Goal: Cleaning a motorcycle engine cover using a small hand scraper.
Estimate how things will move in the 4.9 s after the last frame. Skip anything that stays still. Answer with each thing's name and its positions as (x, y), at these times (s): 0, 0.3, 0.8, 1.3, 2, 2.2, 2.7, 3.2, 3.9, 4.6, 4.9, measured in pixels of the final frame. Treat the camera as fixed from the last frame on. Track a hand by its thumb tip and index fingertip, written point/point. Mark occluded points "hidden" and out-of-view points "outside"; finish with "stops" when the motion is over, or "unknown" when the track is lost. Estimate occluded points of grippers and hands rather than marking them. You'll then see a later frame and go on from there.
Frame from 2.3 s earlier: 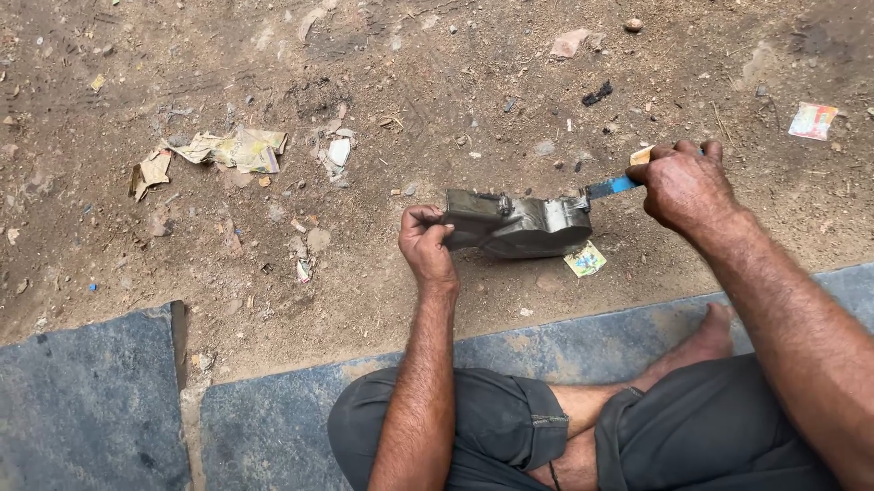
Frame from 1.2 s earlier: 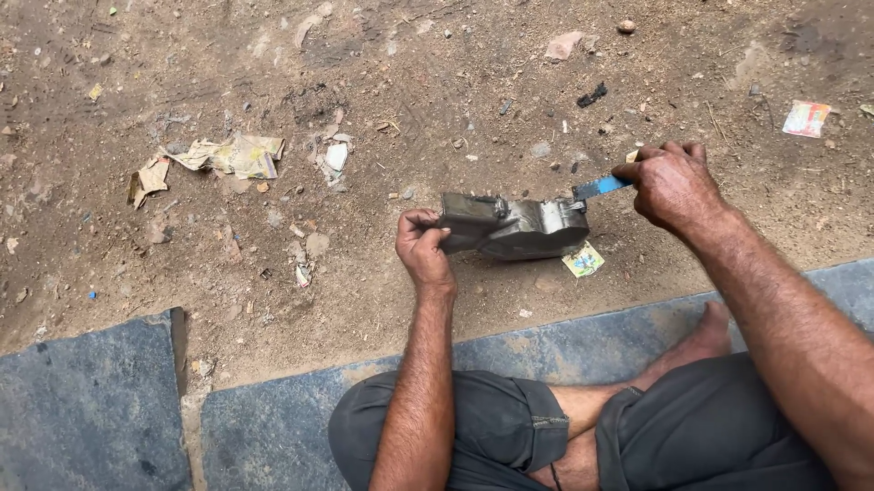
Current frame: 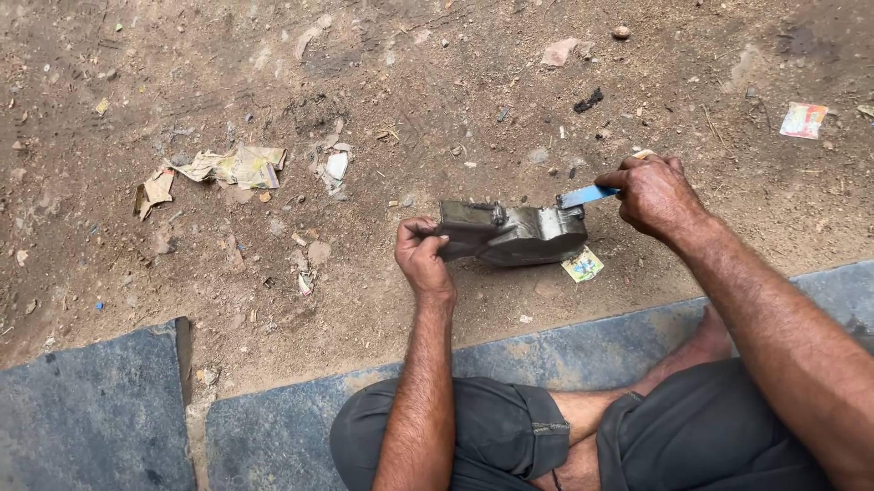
blue scraper blade: (589, 195) (594, 193) (580, 198) (576, 203) (578, 198) (575, 201) (571, 201) (563, 203) (774, 85) outside outside
left hand: (441, 240)/(427, 229) (442, 241)/(428, 228) (442, 242)/(429, 228) (442, 241)/(430, 228) (442, 242)/(428, 231) (443, 242)/(430, 231) (446, 243)/(434, 232) (449, 244)/(437, 232) (449, 235)/(437, 209) (467, 226)/(438, 211) (471, 226)/(442, 210)
right hand: (629, 195)/(600, 188) (628, 195)/(600, 188) (624, 191)/(590, 188) (624, 194)/(592, 190) (620, 201)/(591, 189) (622, 201)/(587, 193) (612, 204)/(582, 190) (609, 209)/(577, 195) (805, 107)/(796, 67) outside outside

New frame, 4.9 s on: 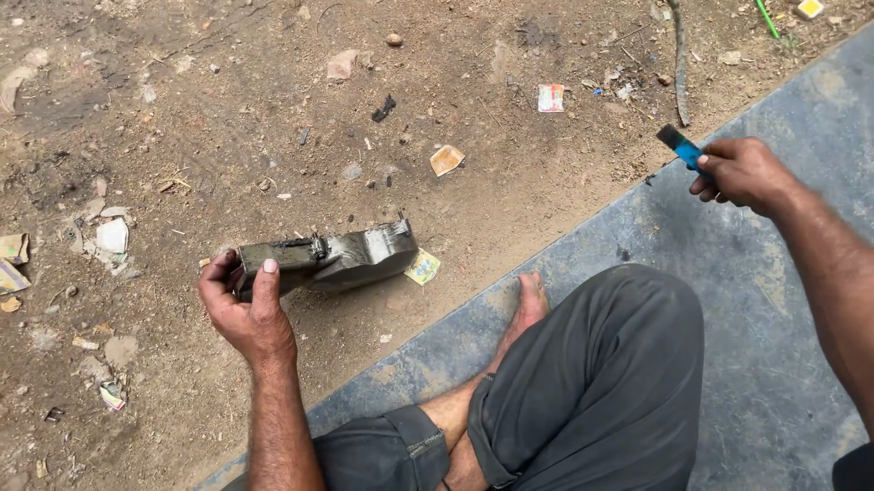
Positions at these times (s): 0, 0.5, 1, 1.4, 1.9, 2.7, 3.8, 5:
metal motorcycle engine cover: (329, 259) (331, 259) (335, 259) (335, 258) (330, 260) (319, 276) (318, 271) (283, 274)
blue scraper blade: (686, 150) (696, 188) (729, 132) (685, 164) (691, 179) (586, 104) (428, 88) (395, 152)
left hand: (271, 265)/(229, 256) (268, 268)/(227, 259) (269, 271)/(232, 260) (266, 268)/(228, 259) (261, 269)/(221, 257) (251, 282)/(210, 272) (253, 271)/(169, 255) (248, 327)/(137, 257)
right hand: (700, 164)/(694, 164) (710, 188)/(712, 193) (757, 138)/(744, 124) (707, 161)/(697, 157) (711, 184)/(703, 175) (641, 116)/(635, 114) (452, 122)/(444, 85) (418, 169)/(411, 153)

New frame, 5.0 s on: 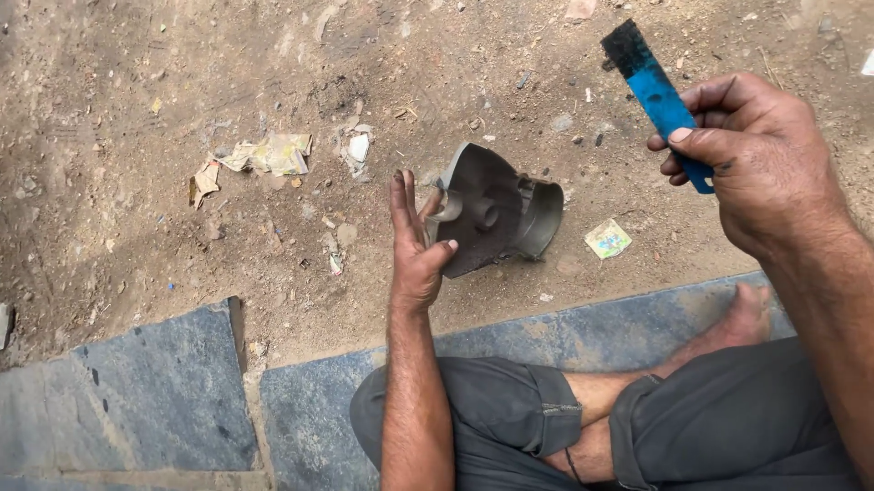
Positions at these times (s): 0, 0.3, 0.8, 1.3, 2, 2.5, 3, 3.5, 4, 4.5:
metal motorcycle engine cover: (494, 211) (498, 208) (493, 201) (481, 205) (472, 194) (488, 159) (473, 118) (558, 105) (738, 52) hidden
blue scraper blade: (660, 102) (662, 101) (655, 107) (667, 105) (650, 110) (669, 110) (640, 120) (847, 42) outside hidden
small metal bolt: hidden hidden hidden hidden hidden hidden hidden (761, 54) outside outside
left hand: (455, 250)/(396, 170) (465, 239)/(445, 178) (440, 209)/(440, 181) (429, 204)/(423, 183) (431, 202)/(420, 173) (462, 161)/(439, 147) (418, 144)/(412, 118) (435, 171)/(419, 113) (583, 142)/(547, 65) unknown
right hand: (684, 130)/(684, 106) (690, 131)/(688, 105) (684, 139)/(680, 111) (695, 131)/(692, 102) (675, 137)/(670, 113) (643, 147)/(648, 145) (620, 122)/(613, 99) (748, 84)/(759, 62) (863, 199)/(831, 171) unknown

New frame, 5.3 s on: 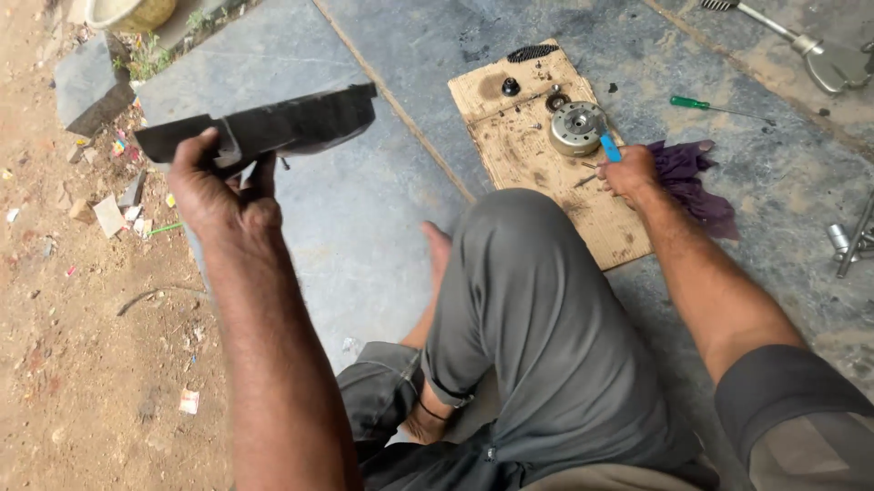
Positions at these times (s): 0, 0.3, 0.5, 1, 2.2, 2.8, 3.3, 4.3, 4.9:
metal motorcycle engine cover: (259, 130) (387, 124) (427, 118) (479, 98) (500, 47) (492, 64) (461, 47) (312, 207) (272, 254)
blue scraper blade: (608, 145) (579, 144) (573, 152) (558, 162) (547, 153) (564, 90) (553, 129) (605, 279) (634, 226)
left hand: (211, 138)/(200, 132) (352, 128)/(342, 126) (397, 123)/(387, 118) (449, 103)/(441, 104) (450, 87)/(448, 83) (451, 98)/(449, 89) (425, 86)/(422, 81) (286, 258)/(279, 243) (235, 322)/(214, 284)
right hand: (597, 172)/(600, 171) (582, 169)/(580, 161) (584, 169)/(579, 164) (575, 183)/(570, 175) (522, 178)/(523, 175) (514, 102)/(523, 90) (534, 152)/(533, 149) (591, 297)/(593, 288) (620, 245)/(620, 239)

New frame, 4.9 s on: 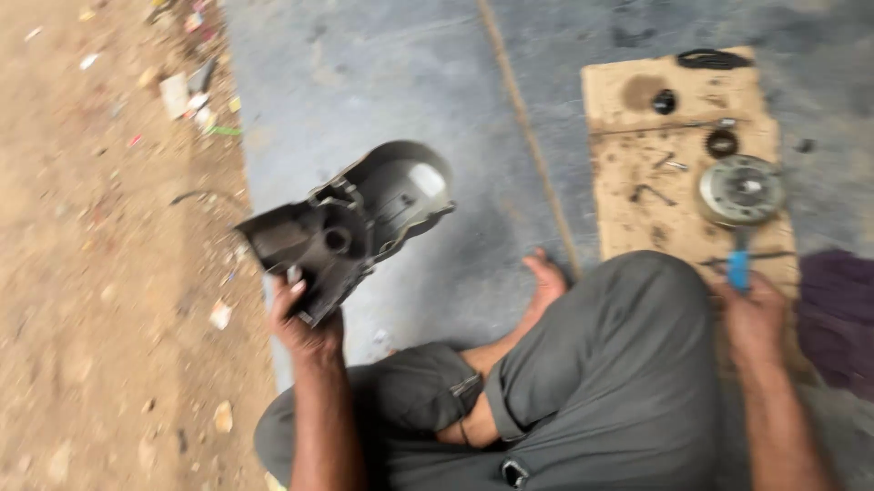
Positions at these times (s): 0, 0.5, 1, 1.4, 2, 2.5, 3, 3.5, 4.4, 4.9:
metal motorcycle engine cover: (348, 225) (424, 258) (441, 279) (451, 289) (422, 255) (398, 254) (387, 248) (393, 253) (350, 232) (345, 226)
blue scraper blade: (739, 262) (710, 245) (676, 224) (671, 233) (669, 231) (653, 227) (613, 205) (596, 235) (628, 254) hidden
left hand: (304, 293)/(285, 247) (351, 333)/(334, 272) (389, 344)/(365, 280) (405, 348)/(381, 282) (364, 326)/(357, 284) (354, 324)/(352, 301) (343, 321)/(335, 287) (344, 328)/(333, 284) (347, 281)/(321, 270) (348, 266)/(324, 263)

